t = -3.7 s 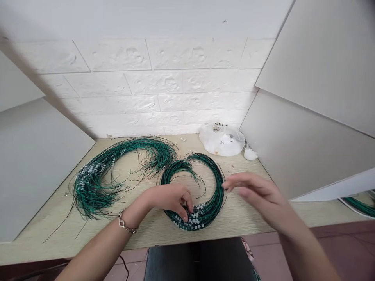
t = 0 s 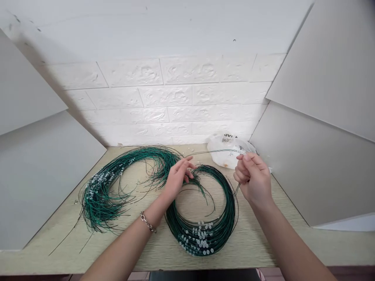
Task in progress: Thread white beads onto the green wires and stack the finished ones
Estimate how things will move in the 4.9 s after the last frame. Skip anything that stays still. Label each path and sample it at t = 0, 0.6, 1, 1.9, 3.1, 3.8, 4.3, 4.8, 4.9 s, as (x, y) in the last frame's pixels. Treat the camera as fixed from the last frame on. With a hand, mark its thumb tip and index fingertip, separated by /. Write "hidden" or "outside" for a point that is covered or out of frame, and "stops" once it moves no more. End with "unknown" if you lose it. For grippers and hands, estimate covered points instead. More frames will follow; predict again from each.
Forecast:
green wire with white beads: (217, 151) (221, 152) (201, 176) (200, 169) (193, 181) (208, 185) (191, 180) (193, 178) (192, 177)
left hand: (189, 163)/(193, 158) (200, 173)/(205, 173) (205, 178)/(205, 187) (201, 173)/(203, 177) (191, 165)/(196, 169) (176, 156)/(180, 157) (180, 158)/(184, 160) (185, 162)/(188, 162) (185, 162)/(186, 164)
right hand: (245, 156)/(240, 160) (239, 162)/(236, 168) (204, 180)/(205, 190) (197, 186)/(196, 189) (197, 198)/(209, 205) (225, 200)/(233, 214) (237, 213)/(234, 216) (192, 184)/(196, 187) (193, 183)/(197, 184)

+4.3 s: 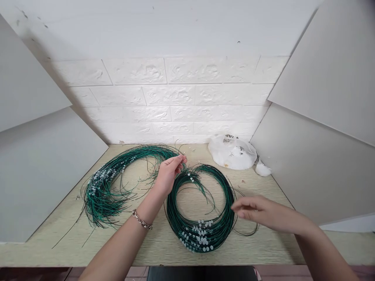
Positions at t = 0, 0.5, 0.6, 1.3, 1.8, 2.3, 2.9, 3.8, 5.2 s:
green wire with white beads: (192, 178) (194, 176) (193, 175) (193, 175) (200, 177) (205, 196) (224, 216) (248, 228) (244, 222)
left hand: (182, 156)/(186, 158) (187, 160)/(190, 161) (186, 160)/(188, 163) (182, 158)/(182, 161) (201, 173)/(199, 175) (206, 176)/(205, 180) (226, 145)/(228, 148) (230, 152)/(230, 154) (232, 148)/(233, 149)
right hand: (237, 211)/(233, 214) (193, 183)/(196, 185) (194, 182)/(198, 182) (196, 181)/(194, 180) (202, 172)/(200, 172) (203, 171)/(200, 175) (226, 179)/(220, 185) (238, 208)/(226, 211) (232, 206)/(225, 210)

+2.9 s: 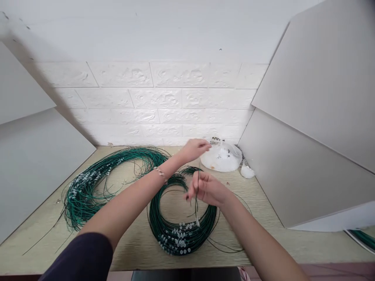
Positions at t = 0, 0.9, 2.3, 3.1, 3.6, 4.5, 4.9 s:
green wire with white beads: (197, 220) (217, 231) (214, 225) (203, 203) (203, 207) stops
left hand: (209, 149)/(212, 152) (217, 156)/(218, 157) (218, 152)/(219, 152) (182, 173)/(183, 170) (180, 172)/(183, 170) (181, 174)/(183, 172) (182, 175)/(184, 175)
right hand: (200, 183)/(197, 189) (209, 212)/(201, 215) (203, 210)/(199, 214) (191, 182)/(194, 184) (191, 188)/(196, 189) stops

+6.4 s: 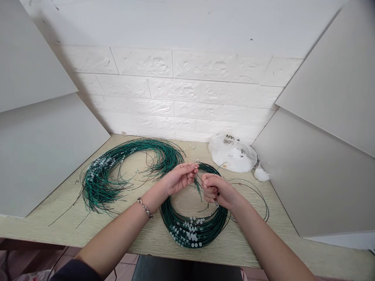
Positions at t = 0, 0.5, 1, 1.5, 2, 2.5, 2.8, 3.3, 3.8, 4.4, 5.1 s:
green wire with white beads: (217, 205) (217, 202) (216, 201) (213, 202) (216, 206) (219, 211) (220, 211) (220, 211) (219, 209) (213, 205) (200, 184)
left hand: (195, 168)/(197, 167) (194, 166)/(195, 166) (197, 171)/(196, 170) (194, 167)/(193, 167) (197, 170)/(197, 170) (199, 174)/(200, 174) (199, 174)/(200, 173) (200, 174)/(200, 174) (201, 172)/(199, 175) (200, 171)/(196, 173) (186, 158)/(186, 159)
right hand: (203, 185)/(209, 185) (205, 178)/(210, 181) (202, 175)/(204, 180) (216, 161)/(211, 164) (206, 169)/(209, 184) (207, 182)/(217, 188) (207, 182)/(217, 188) (207, 181)/(216, 188) (200, 175)/(205, 187) (199, 174)/(198, 175) (198, 178)/(197, 182)

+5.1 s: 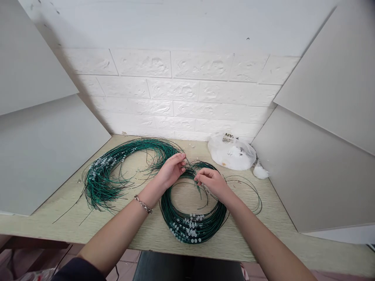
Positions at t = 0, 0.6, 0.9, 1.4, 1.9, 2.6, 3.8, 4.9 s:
green wire with white beads: (199, 182) (190, 172) (190, 171) (191, 167) (186, 160) (150, 150) (127, 144) hidden
left hand: (185, 156)/(185, 157) (170, 147)/(169, 148) (169, 147)/(167, 149) (176, 155)/(174, 141) (178, 160)/(176, 164) (81, 147)/(81, 151) (93, 159)/(99, 152) (189, 158)/(191, 163)
right hand: (197, 176)/(196, 180) (194, 178)/(198, 181) (195, 178)/(197, 178) (198, 174)/(196, 172) (207, 166)/(203, 169) (213, 160)/(208, 159) (169, 142)/(168, 141) (185, 221)/(188, 219)

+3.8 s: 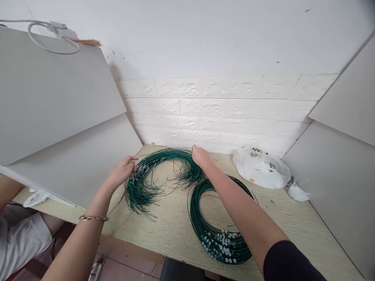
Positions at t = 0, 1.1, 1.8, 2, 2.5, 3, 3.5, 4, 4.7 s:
green wire with white beads: hidden hidden (247, 198) (248, 197) (231, 178) (218, 174) (229, 178) (231, 187) (234, 196)
left hand: (137, 164)/(139, 158) (218, 169)/(219, 174) (219, 176)/(221, 184) (249, 210)/(249, 207) (237, 180)/(234, 190) (217, 162)/(219, 165) (236, 179)/(238, 183) (236, 180)/(238, 180) (235, 178)/(235, 188)
right hand: (196, 152)/(194, 151) (217, 234)/(219, 232) (241, 181)/(238, 184) (247, 177)/(245, 177) (237, 181)/(232, 180) (230, 197)/(235, 206) (228, 192)/(231, 200) (228, 188)/(228, 197) (234, 181)/(231, 186)

